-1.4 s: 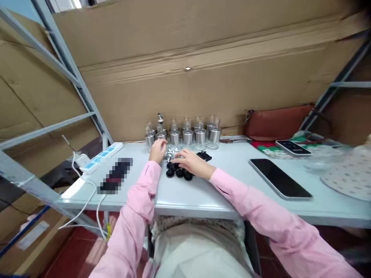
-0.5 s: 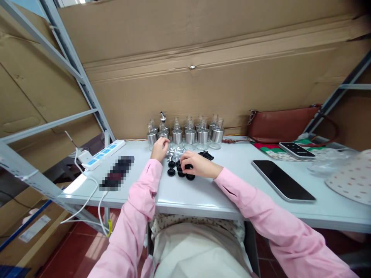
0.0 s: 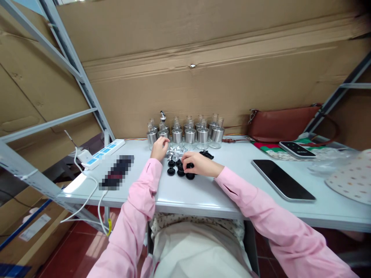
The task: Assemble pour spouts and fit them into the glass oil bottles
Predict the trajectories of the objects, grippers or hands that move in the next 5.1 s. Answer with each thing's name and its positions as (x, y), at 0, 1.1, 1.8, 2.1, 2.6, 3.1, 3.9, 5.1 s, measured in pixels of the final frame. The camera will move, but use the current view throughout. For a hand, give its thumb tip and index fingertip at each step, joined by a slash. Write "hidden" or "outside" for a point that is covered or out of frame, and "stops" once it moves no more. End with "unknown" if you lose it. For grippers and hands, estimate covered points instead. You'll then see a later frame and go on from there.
glass oil bottle with steel sleeve: (163, 129) (163, 129) (163, 129) (163, 129) (163, 129) (169, 123) (181, 107) (216, 170)
silver pour spout: (163, 117) (163, 117) (163, 117) (163, 117) (163, 117) (162, 107) (161, 80) (204, 126)
slim black spout lid: (162, 113) (162, 113) (162, 113) (162, 113) (162, 113) (160, 102) (156, 70) (207, 114)
left hand: (166, 143)/(170, 143) (166, 143)/(170, 143) (167, 143)/(170, 144) (167, 143)/(170, 144) (162, 130)/(160, 125) (164, 120)/(166, 114) (174, 80)/(163, 71) (200, 131)/(205, 140)
right hand: (184, 171)/(185, 172) (188, 177)/(178, 168) (179, 170)/(176, 167) (182, 170)/(179, 166) (182, 162)/(179, 160) (185, 156)/(183, 156) (195, 142)/(203, 126) (237, 185)/(206, 184)

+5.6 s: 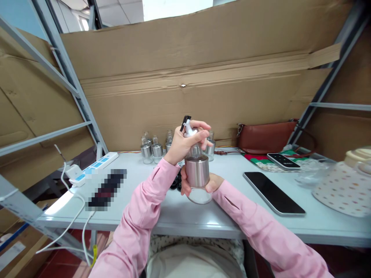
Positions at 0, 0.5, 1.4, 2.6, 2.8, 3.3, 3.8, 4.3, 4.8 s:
glass oil bottle with steel sleeve: (197, 171) (193, 158) (142, 145) (154, 147) (156, 145) (158, 145) (157, 144) stops
silver pour spout: (189, 130) (183, 134) (132, 127) (150, 136) (154, 138) (156, 140) (153, 135) (186, 159) (187, 164)
slim black spout lid: (185, 122) (186, 128) (134, 121) (153, 133) (156, 135) (157, 137) (155, 132) (187, 156) (191, 159)
left hand: (211, 132)/(207, 130) (196, 138)/(196, 133) (141, 130)/(139, 128) (150, 140)/(154, 140) (154, 141)/(157, 142) (155, 142)/(158, 143) (157, 138)/(158, 138) (187, 161)/(184, 161) (188, 165)/(184, 168)
right hand: (207, 192)/(184, 177) (192, 174)/(183, 165) (199, 147)/(195, 146) (198, 149)/(195, 147) (198, 149)/(195, 147) (195, 151)/(194, 147) (196, 150)/(195, 147) (190, 161)/(191, 153) (189, 158)/(188, 160)

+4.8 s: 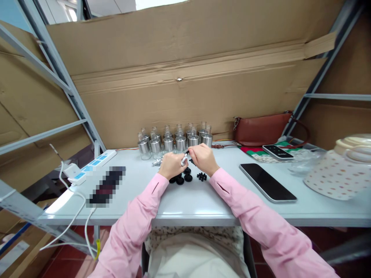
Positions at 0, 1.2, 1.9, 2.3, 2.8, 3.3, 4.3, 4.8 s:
silver pour spout: (185, 158) (174, 153) (174, 154) (174, 154) (174, 153) (175, 154) (179, 157) (179, 158)
slim black spout lid: (188, 154) (198, 161) (197, 161) (196, 162) (196, 162) (196, 162) hidden hidden
left hand: (186, 160)/(183, 163) (177, 154)/(173, 158) (177, 154)/(173, 158) (178, 154)/(173, 158) (181, 154)/(175, 157) (181, 154)/(174, 159) (187, 160)/(178, 164) (187, 160)/(176, 164)
right hand: (187, 153)/(186, 154) (203, 162)/(199, 162) (201, 162)/(197, 164) (199, 164)/(196, 165) (202, 161)/(195, 164) (203, 160)/(197, 163) (190, 164)/(194, 167) (198, 169)/(193, 167)

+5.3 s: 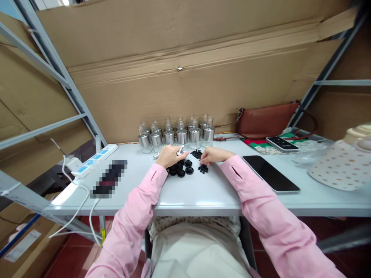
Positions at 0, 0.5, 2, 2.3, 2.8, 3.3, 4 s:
right hand: (201, 164)/(202, 166) (206, 165)/(200, 166) (197, 164)/(204, 167) (196, 167)/(204, 167) (196, 165)/(201, 164) (197, 163)/(204, 164) (186, 146)/(189, 152)

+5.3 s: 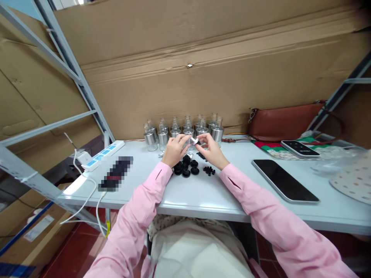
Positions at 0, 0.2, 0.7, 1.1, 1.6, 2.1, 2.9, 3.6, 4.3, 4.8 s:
silver pour spout: (194, 141) (193, 143) (192, 143) (193, 144) (187, 143) (183, 140) (179, 143) (174, 142) (176, 145) (176, 146)
round black stopper: (198, 143) (197, 144) (196, 143) (197, 145) (192, 143) (186, 142) (184, 144) (198, 138) (192, 140) (194, 164)
left hand: (190, 145)/(190, 137) (191, 145)/(191, 140) (190, 145)/(191, 141) (191, 146)/(191, 143) (185, 143)/(183, 143) (179, 137)/(175, 146) (178, 137)/(173, 147) (170, 139)/(171, 144) (176, 145)/(176, 147) (175, 147)/(175, 148)
right hand: (195, 145)/(197, 139) (195, 146)/(196, 139) (194, 146)/(194, 145) (197, 140)/(196, 147) (190, 139)/(192, 142) (186, 141)/(189, 142) (185, 148)/(185, 147) (200, 141)/(195, 138) (196, 143)/(190, 139) (196, 166)/(192, 163)

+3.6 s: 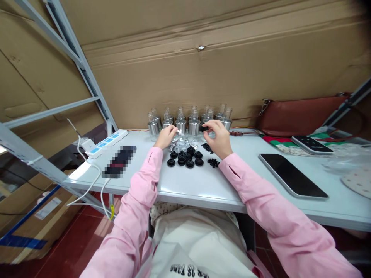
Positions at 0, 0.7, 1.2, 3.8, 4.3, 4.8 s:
round black stopper: (205, 128) (198, 131) (199, 155) stops
left hand: (175, 129)/(175, 134) (180, 136)/(180, 138) (179, 137)/(180, 139) (152, 125)/(155, 126) (149, 127)/(155, 129) (152, 125)/(145, 121)
right hand: (206, 132)/(202, 128) (202, 134)/(197, 129) (201, 157)/(197, 154) (248, 115)/(236, 116) (237, 118)/(223, 119) (235, 118)/(234, 115)

